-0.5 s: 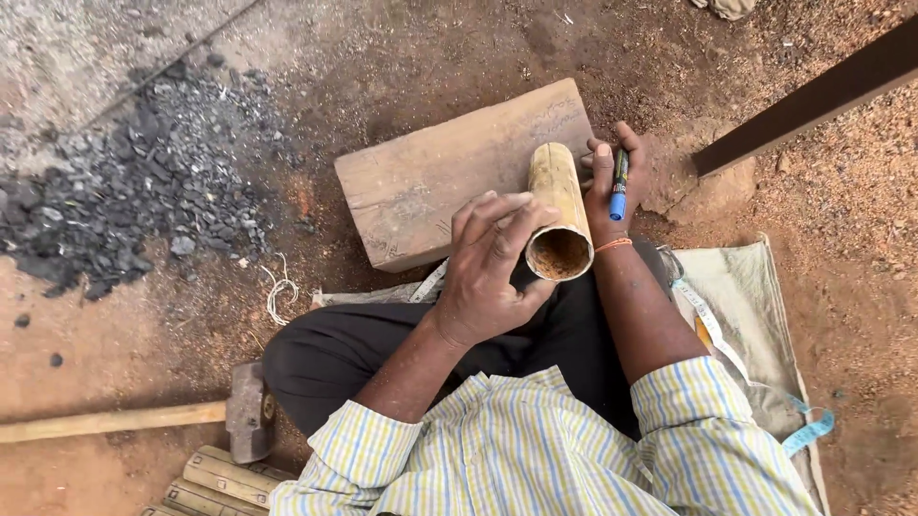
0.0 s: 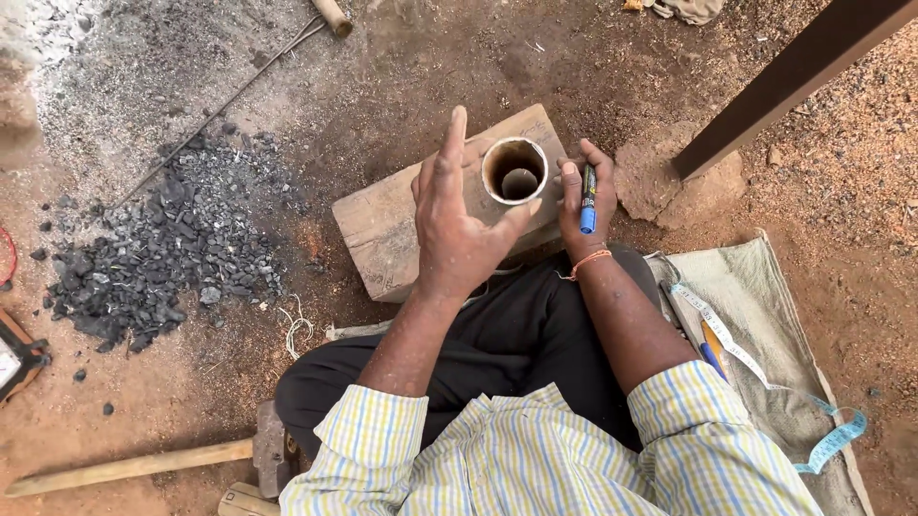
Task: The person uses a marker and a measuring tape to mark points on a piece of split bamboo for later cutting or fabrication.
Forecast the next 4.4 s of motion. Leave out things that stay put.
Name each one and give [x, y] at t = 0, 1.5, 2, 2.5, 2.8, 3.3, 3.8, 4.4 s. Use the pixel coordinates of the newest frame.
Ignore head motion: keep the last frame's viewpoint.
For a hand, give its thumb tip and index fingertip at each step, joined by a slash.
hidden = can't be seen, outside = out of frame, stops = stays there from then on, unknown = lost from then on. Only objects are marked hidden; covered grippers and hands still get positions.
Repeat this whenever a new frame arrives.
hollow bamboo tube: [515, 172] [466, 195] [452, 195] stops
blue and black marker: [588, 198] [596, 200] [437, 283] [410, 272] [413, 269] [415, 269] [416, 268] [426, 270]
left hand: [530, 203]/[453, 113] [430, 252]/[406, 213] [422, 251]/[402, 207] [426, 258]/[404, 209] stops
right hand: [568, 163]/[584, 142] [568, 172]/[583, 143] [406, 264]/[406, 249] [388, 254]/[380, 243] [388, 251]/[383, 241] [391, 253]/[385, 242] [391, 253]/[386, 241] [401, 253]/[395, 245]

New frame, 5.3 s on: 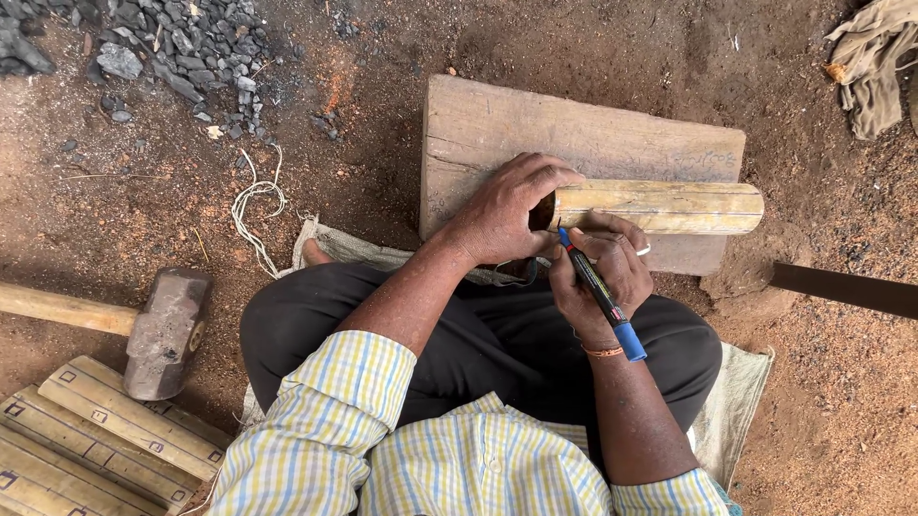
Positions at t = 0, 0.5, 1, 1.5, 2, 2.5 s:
blue and black marker: [601, 294] [602, 293] [623, 291] [606, 283] stops
right hand: [562, 242]/[575, 238] [569, 243]/[578, 238] [577, 236]/[595, 238] [562, 235]/[581, 233] stops

